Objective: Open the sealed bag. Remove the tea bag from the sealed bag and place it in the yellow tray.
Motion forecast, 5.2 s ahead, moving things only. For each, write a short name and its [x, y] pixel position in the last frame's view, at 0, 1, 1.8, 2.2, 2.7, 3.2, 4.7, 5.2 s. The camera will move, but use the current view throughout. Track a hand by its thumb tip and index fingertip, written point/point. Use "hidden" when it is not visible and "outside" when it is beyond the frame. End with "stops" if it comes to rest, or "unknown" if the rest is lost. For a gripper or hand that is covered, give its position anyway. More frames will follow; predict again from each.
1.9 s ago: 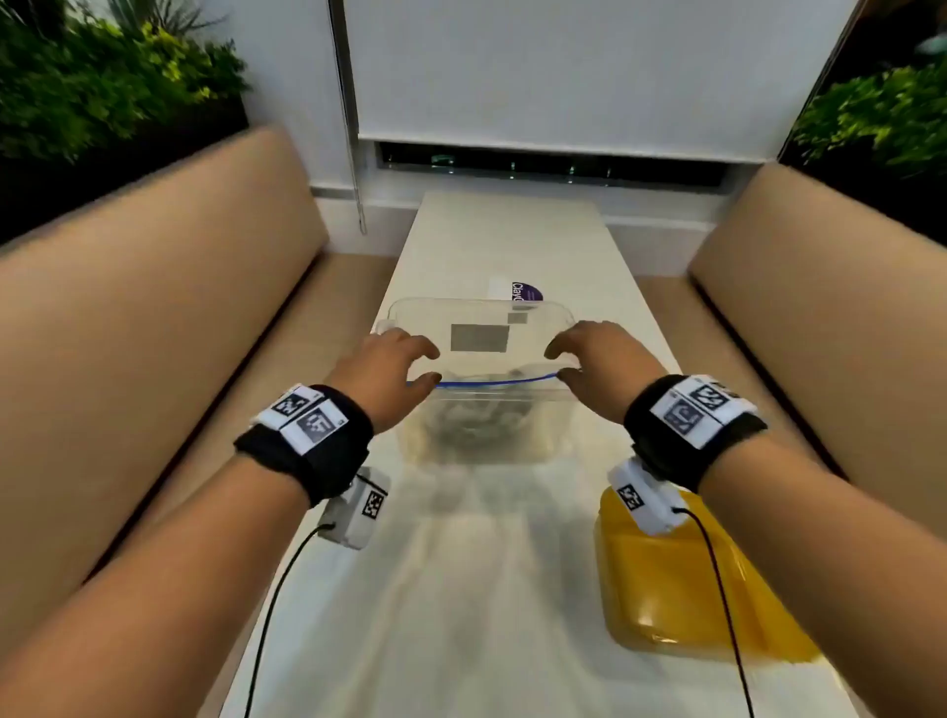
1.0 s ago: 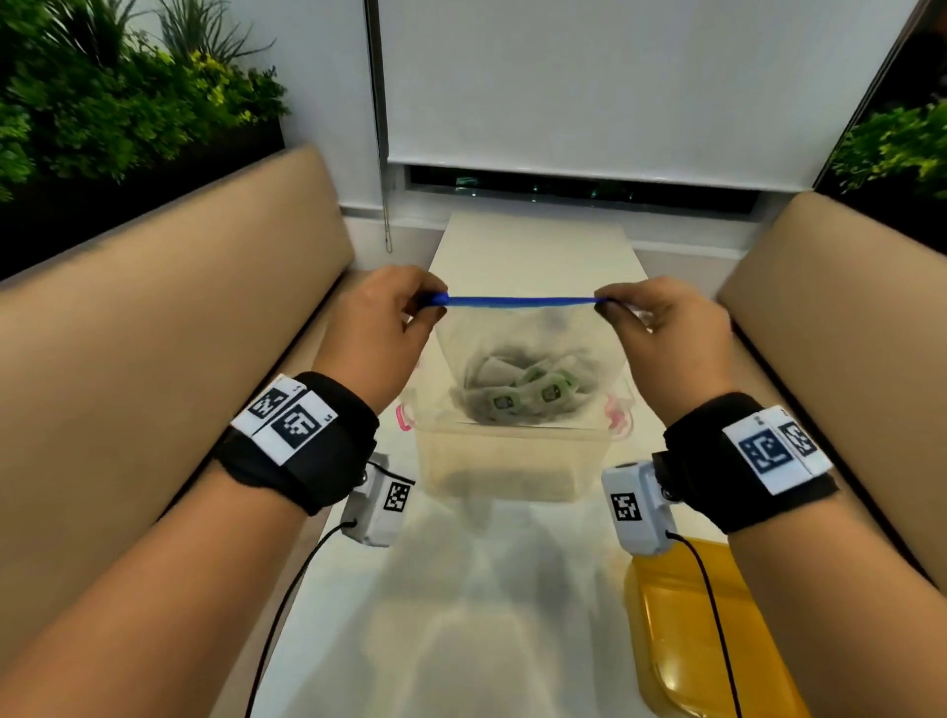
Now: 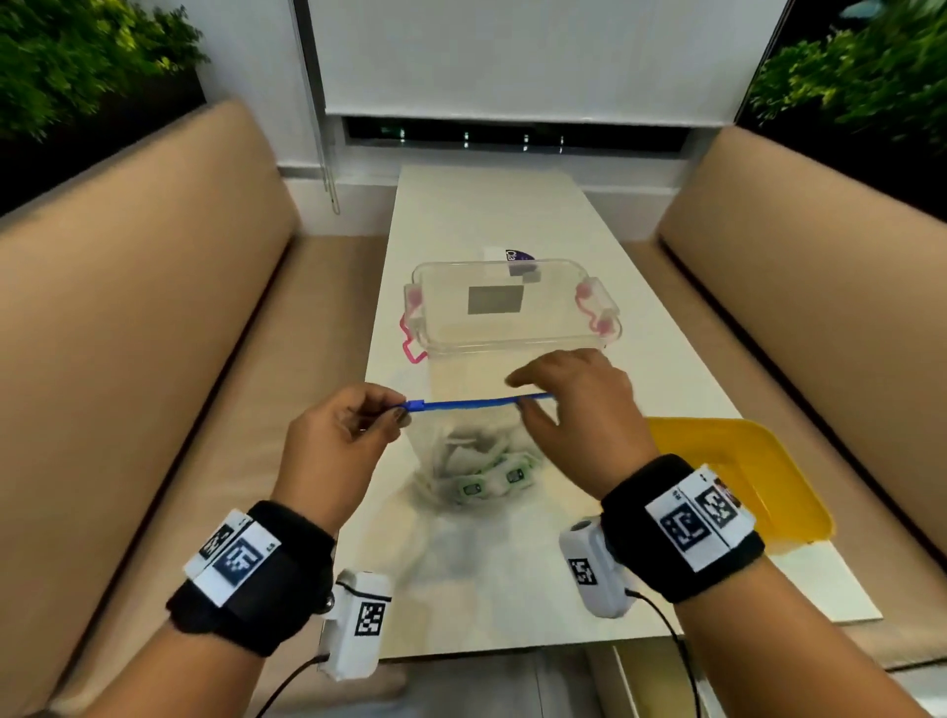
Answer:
clear zip bag with blue seal: [476, 452] [481, 458] [508, 499] [509, 509] [507, 489] [498, 506] stops
left hand: [393, 417]/[403, 404] [383, 416]/[392, 419] [523, 438]/[496, 461] [538, 422]/[520, 457] [461, 436]/[478, 444] [470, 458]/[499, 449] [481, 520]/[474, 443] [490, 532]/[481, 456]
right hand: [519, 397]/[506, 382] [583, 398]/[589, 372] [541, 446]/[550, 439] [528, 484]/[544, 432] [570, 476]/[576, 447] [539, 493]/[519, 467] [504, 483]/[513, 453] [483, 480]/[497, 467]

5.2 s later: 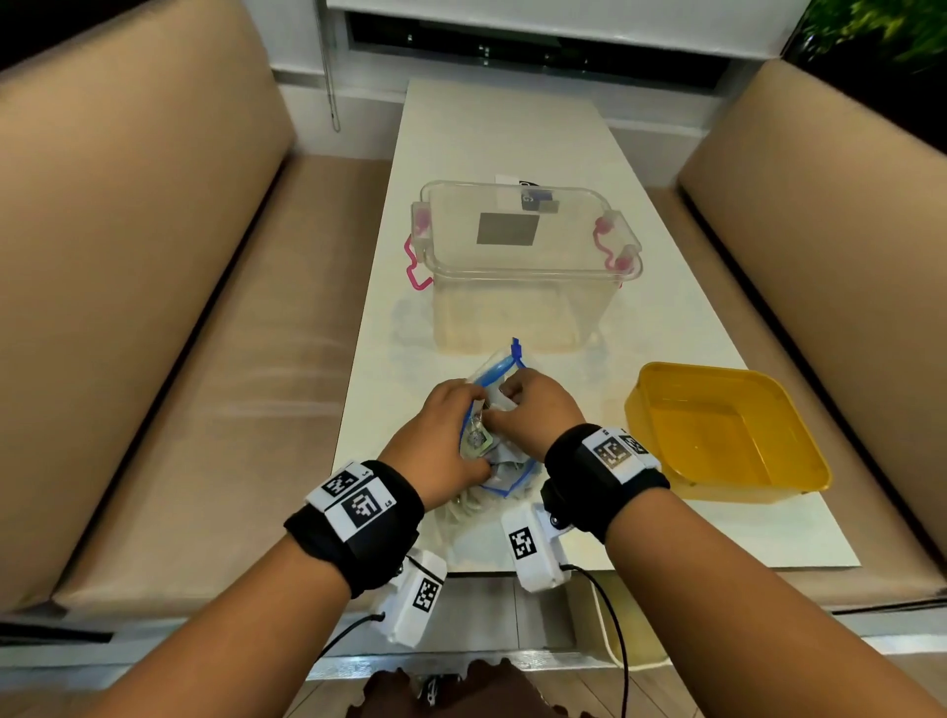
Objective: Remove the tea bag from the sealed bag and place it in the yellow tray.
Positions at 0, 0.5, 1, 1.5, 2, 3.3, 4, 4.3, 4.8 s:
clear zip bag with blue seal: [490, 441] [493, 445] [550, 414] [553, 390] stops
small bunch of tea bags: [488, 425] [513, 409] [636, 354] [697, 381] [689, 416] [648, 465] [644, 454] stops
tea bag with green tag: hidden hidden hidden hidden [713, 368] [668, 395] [648, 394] stops
left hand: [490, 462]/[486, 388] [493, 445]/[472, 369] [568, 351]/[538, 340] [693, 358]/[698, 367] [718, 377]/[690, 393] [662, 431]/[665, 425] [651, 437]/[649, 442] [649, 431]/[648, 439] [653, 429]/[653, 438]
right hand: [485, 412]/[500, 400] [510, 405]/[514, 396] [635, 344]/[629, 344] [690, 385]/[706, 385] [714, 365]/[713, 362] [674, 371]/[669, 375] [654, 371]/[648, 371] [653, 373]/[652, 376] [651, 370]/[664, 363]

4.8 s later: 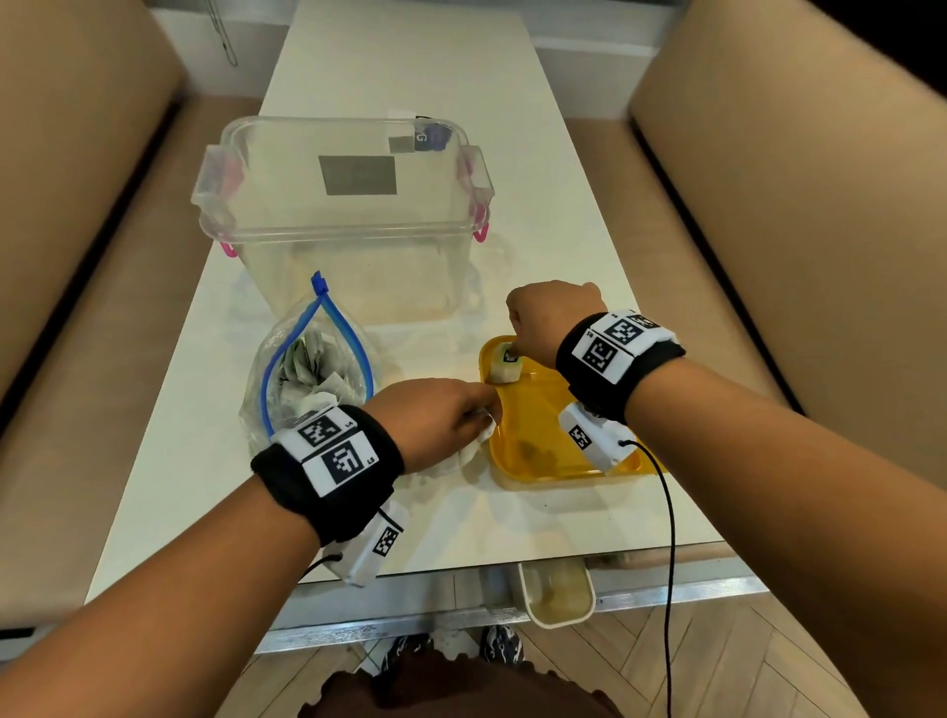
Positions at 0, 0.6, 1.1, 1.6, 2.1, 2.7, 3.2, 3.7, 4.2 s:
small bunch of tea bags: [478, 437] [455, 407] [439, 416] [448, 408] hidden hidden [456, 408] hidden hidden
tea bag with green tag: hidden [480, 378] [496, 358] [513, 345] [519, 351] [507, 374] [509, 386] stops
tea bag with green tag: hidden hidden hidden hidden hidden hidden hidden [481, 360] [506, 349]
left hand: [491, 411]/[498, 419] [472, 342]/[479, 310] [480, 334]/[510, 376] [478, 341]/[488, 325] [490, 366]/[478, 366] [497, 398]/[481, 385] [429, 329]/[456, 346] [463, 340]/[459, 330] [503, 360]/[496, 334]
right hand: [512, 337]/[522, 329] [484, 350]/[482, 342] [524, 330]/[516, 323] [529, 332]/[529, 321] [535, 324]/[532, 323] [511, 353]/[517, 348] [490, 340]/[503, 340] [503, 361]/[507, 360] [523, 333]/[517, 331]

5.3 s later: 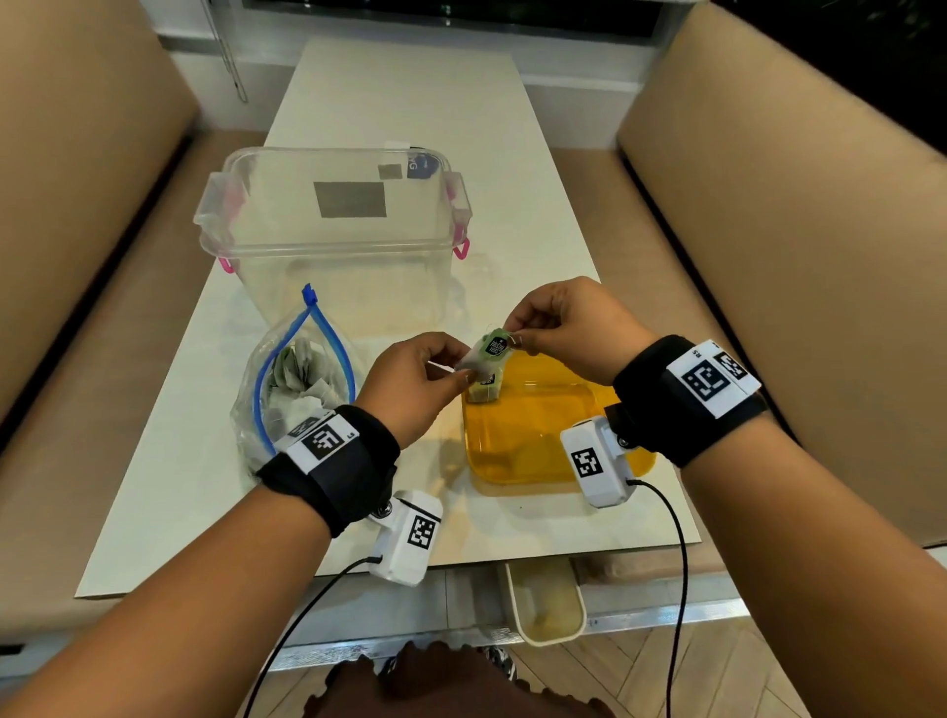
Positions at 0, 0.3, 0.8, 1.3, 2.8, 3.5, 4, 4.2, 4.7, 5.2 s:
clear zip bag with blue seal: [299, 385] [299, 385] [299, 385] [299, 385] [299, 385] [236, 422] [255, 425] [256, 422] [259, 412] [274, 412]
tea bag with green tag: [487, 355] [486, 356] [485, 358] [486, 359] [479, 384] stops
bunch of tea bags: hidden hidden hidden hidden hidden hidden hidden hidden [269, 357] [326, 326]
left hand: [474, 369]/[472, 357] [481, 371]/[477, 356] [489, 378]/[481, 364] [488, 379]/[481, 364] [352, 340]/[354, 328] [236, 415]/[261, 347] [239, 422]/[264, 353] [231, 414]/[248, 342] [233, 389]/[241, 328] [242, 315]/[262, 301]
right hand: [511, 333]/[505, 333] [511, 333]/[503, 334] [508, 336]/[502, 336] [509, 338]/[503, 336] [416, 346]/[417, 338] [296, 376]/[303, 387] [300, 378]/[308, 387] [301, 376]/[302, 386] [280, 357]/[304, 361] [331, 331]/[348, 326]

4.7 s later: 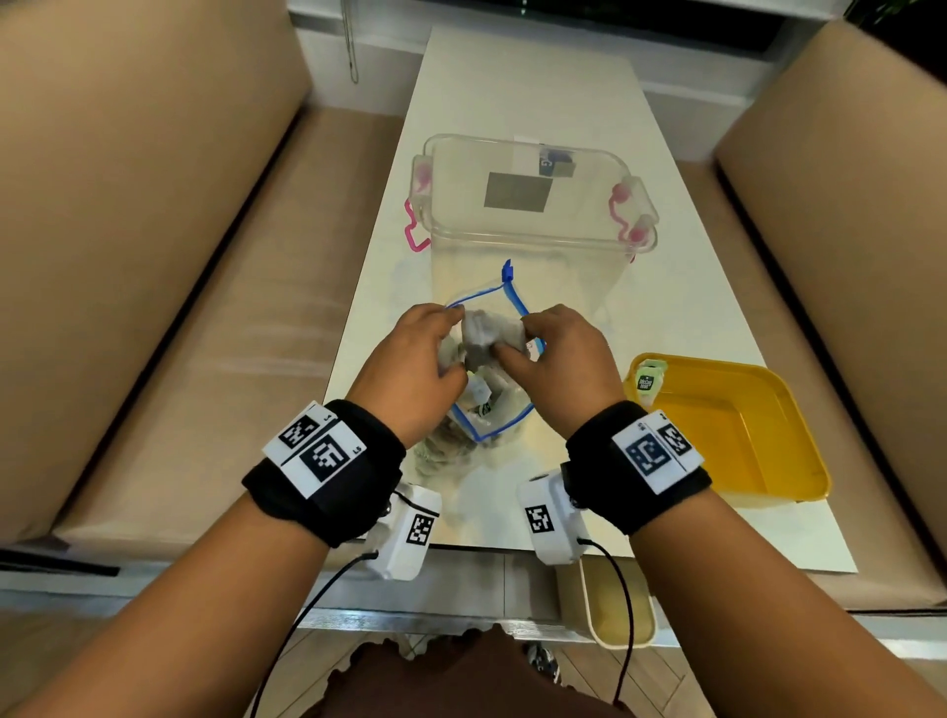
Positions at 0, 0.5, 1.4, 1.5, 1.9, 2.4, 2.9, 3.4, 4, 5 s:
clear zip bag with blue seal: [476, 388] [518, 390] [506, 355] stops
bunch of tea bags: [485, 338] [565, 316] [604, 366] [611, 368] [609, 368] [589, 353] [601, 359] [626, 365] [583, 368] [603, 357]
tea bag with green tag: hidden hidden hidden hidden hidden [645, 341] [668, 355] [695, 369] [681, 407] [687, 412]
left hand: [456, 363]/[462, 306] [521, 298]/[519, 285] [610, 338]/[615, 328] [617, 342]/[619, 328] [636, 330]/[629, 331] [646, 361]/[637, 348] [626, 365]/[630, 374] [658, 381]/[665, 380] [616, 376]/[613, 371] [629, 371]/[653, 348]
right hand: [500, 339]/[513, 345] [574, 321]/[581, 318] [643, 368]/[625, 361] [663, 351]/[646, 340] [636, 369]/[627, 344] [655, 348]/[641, 360] [679, 351]/[666, 324] [703, 341]/[696, 339] [681, 386]/[679, 382] [652, 370]/[638, 375]

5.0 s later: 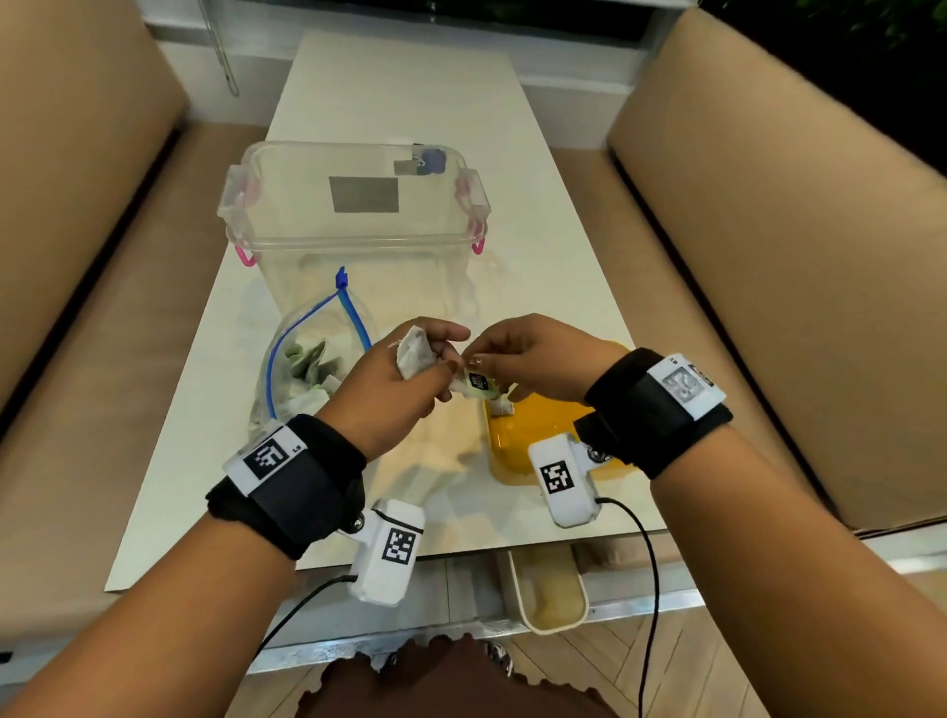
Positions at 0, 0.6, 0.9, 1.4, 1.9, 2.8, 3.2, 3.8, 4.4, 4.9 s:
bunch of tea bags: [416, 354] [446, 367] [447, 365] [449, 363] [426, 367] [452, 382] [443, 374] [431, 362] [422, 374] [409, 375]
tea bag with green tag: [475, 382] [507, 361] [504, 351] [514, 351] [508, 405] stops
tea bag with green tag: hidden hidden hidden hidden hidden [459, 369] [493, 366] [507, 351] [515, 359] [510, 414]
left hand: [446, 364]/[465, 338] [487, 366]/[487, 357] [490, 369]/[488, 365] [485, 365]/[477, 370] [458, 369]/[456, 376] [510, 396]/[492, 373] [475, 361]/[484, 373] [481, 355]/[484, 345] [462, 361]/[463, 364] [447, 364]/[448, 376]
right hand: [473, 361]/[468, 367] [513, 334]/[501, 333] [511, 329]/[501, 326] [523, 330]/[516, 327] [510, 385]/[506, 378] [465, 364]/[453, 357] [519, 342]/[502, 337] [536, 341]/[528, 337] [530, 339]/[519, 340] [510, 386]/[507, 387]

